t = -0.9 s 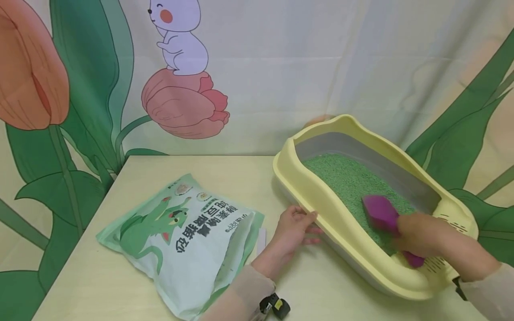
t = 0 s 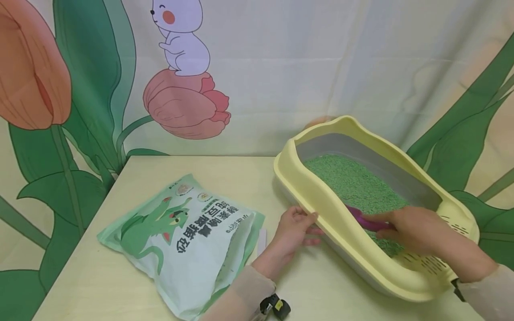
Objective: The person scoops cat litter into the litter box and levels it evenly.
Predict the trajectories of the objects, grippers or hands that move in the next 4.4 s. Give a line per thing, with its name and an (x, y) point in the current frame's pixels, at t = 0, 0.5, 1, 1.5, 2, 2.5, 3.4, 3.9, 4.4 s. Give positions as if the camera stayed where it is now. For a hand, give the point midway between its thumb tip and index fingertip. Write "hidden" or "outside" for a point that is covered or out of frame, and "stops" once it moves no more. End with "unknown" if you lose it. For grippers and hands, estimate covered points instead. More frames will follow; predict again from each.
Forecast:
purple plastic scoop: (373, 223) (367, 207) (383, 203) (382, 216) (388, 216) (391, 218) (379, 229) (339, 256) (323, 258)
left hand: (304, 207) (304, 207) (304, 209) (299, 212) (297, 212) (284, 208) (173, 183) (151, 191) (158, 200)
right hand: (351, 220) (361, 204) (380, 203) (385, 218) (389, 217) (397, 220) (391, 239) (350, 257) (327, 263)

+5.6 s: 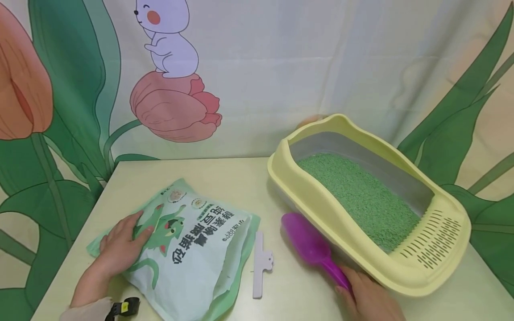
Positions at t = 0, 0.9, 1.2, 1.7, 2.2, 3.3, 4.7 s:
right hand: (323, 265) (322, 270) (322, 270) (321, 275) (301, 272) (257, 245) (260, 247)

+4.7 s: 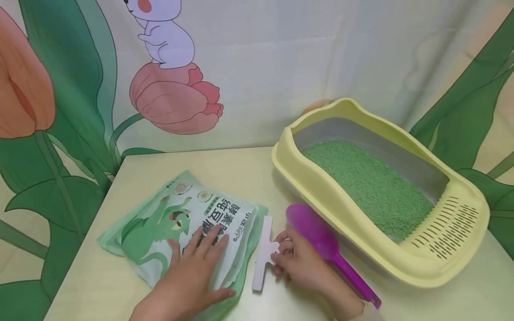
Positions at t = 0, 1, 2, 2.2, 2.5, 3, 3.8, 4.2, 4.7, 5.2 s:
white bag sealing clip: (264, 252) (258, 272) (258, 279) (256, 277) (259, 284) (246, 285) (236, 266) (238, 258) (239, 253) (238, 252)
left hand: (229, 251) (223, 258) (218, 256) (219, 257) (218, 256) (219, 256) (220, 258) (219, 257) (220, 262) (221, 256)
right hand: (265, 239) (260, 257) (256, 248) (256, 248) (257, 252) (247, 257) (240, 243) (242, 235) (244, 231) (243, 229)

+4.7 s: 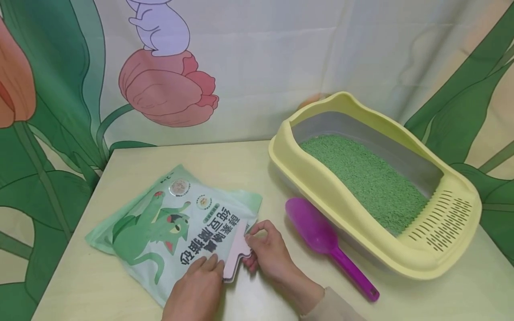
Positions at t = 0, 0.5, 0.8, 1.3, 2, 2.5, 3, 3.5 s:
left hand: (218, 259) (219, 254) (217, 242) (220, 242) (228, 250) (229, 252) (230, 253) (236, 254)

